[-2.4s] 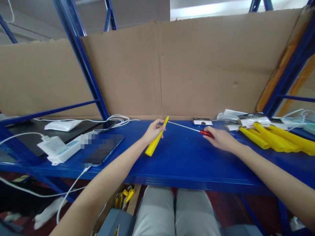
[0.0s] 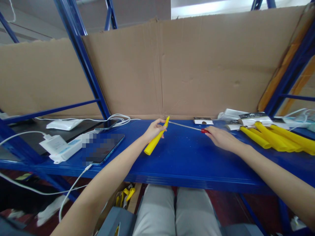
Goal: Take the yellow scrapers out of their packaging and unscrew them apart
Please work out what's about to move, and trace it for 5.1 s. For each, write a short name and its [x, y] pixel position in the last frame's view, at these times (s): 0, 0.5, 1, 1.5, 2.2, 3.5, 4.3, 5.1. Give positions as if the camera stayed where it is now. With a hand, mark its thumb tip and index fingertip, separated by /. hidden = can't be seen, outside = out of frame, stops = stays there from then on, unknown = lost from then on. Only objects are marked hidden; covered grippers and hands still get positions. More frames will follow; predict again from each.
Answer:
yellow scraper handle: [157, 139] [157, 139] [157, 139] [158, 139] [157, 139] [157, 139] [157, 138] [165, 142]
red-handled screwdriver: [200, 130] [201, 131] [201, 130] [201, 130] [201, 130] [202, 129] [203, 127] [186, 119]
left hand: [167, 127]/[166, 123] [166, 127]/[166, 123] [166, 128]/[166, 123] [167, 127]/[167, 121] [167, 125]/[167, 119] [167, 127]/[167, 120] [166, 126]/[166, 120] [175, 130]/[176, 124]
right hand: [206, 132]/[204, 133] [205, 133]/[204, 131] [206, 133]/[204, 130] [206, 133]/[204, 131] [205, 133]/[203, 131] [206, 132]/[205, 132] [207, 132]/[208, 132] [177, 123]/[181, 126]

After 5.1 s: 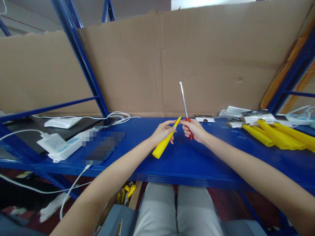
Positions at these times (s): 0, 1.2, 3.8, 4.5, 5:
yellow scraper handle: [166, 140] [157, 136] [158, 139] [160, 142] [160, 143]
red-handled screwdriver: [187, 117] [210, 119] [220, 132] [215, 131] [215, 131]
left hand: [176, 128]/[178, 121] [165, 126]/[166, 121] [168, 130]/[169, 123] [173, 133]/[175, 127] [172, 133]/[175, 128]
right hand: [178, 121]/[183, 123] [211, 123]/[212, 126] [216, 129]/[217, 130] [178, 129]/[175, 127] [173, 128]/[173, 130]

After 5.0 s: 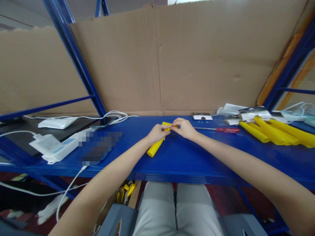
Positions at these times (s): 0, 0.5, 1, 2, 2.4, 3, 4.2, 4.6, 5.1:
red-handled screwdriver: [217, 129] [217, 129] [217, 129] [217, 129] [217, 129] [217, 129] [217, 129] [214, 128] [195, 131]
left hand: [170, 132]/[173, 127] [169, 131]/[172, 125] [167, 128]/[169, 123] [167, 129]/[169, 124] [167, 129]/[169, 124] [168, 129]/[169, 124] [172, 133]/[168, 125] [170, 132]/[167, 124] [171, 131]/[167, 123]
right hand: [171, 127]/[171, 129] [171, 125]/[169, 128] [191, 115]/[190, 118] [202, 119]/[201, 121] [202, 121]/[201, 123] [205, 116]/[203, 115] [199, 122]/[196, 123] [214, 131]/[214, 132] [195, 132]/[194, 134]

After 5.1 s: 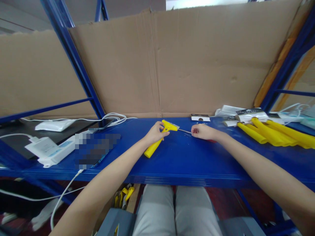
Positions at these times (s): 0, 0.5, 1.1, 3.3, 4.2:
yellow scraper handle: [156, 142] [162, 143] [164, 145] [159, 141] [157, 140]
red-handled screwdriver: [192, 132] [186, 134] [205, 133] [186, 121] [186, 121]
yellow scraper clamp plate: hidden [174, 127] [177, 129] [200, 128] [201, 129]
left hand: [170, 133]/[165, 124] [172, 134]/[168, 124] [176, 135]/[171, 123] [167, 130]/[164, 122] [165, 128]/[161, 120]
right hand: [193, 134]/[192, 136] [186, 131]/[181, 131] [180, 130]/[177, 129] [201, 129]/[203, 126] [184, 133]/[183, 134]

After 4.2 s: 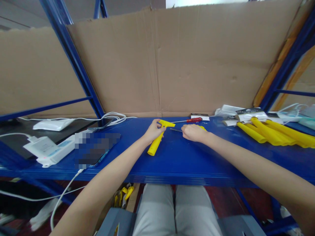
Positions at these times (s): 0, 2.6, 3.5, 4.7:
thin metal scraper blade: [178, 130] [217, 125] hidden hidden
right hand: [184, 132]/[183, 134] [219, 129]/[217, 132] unknown

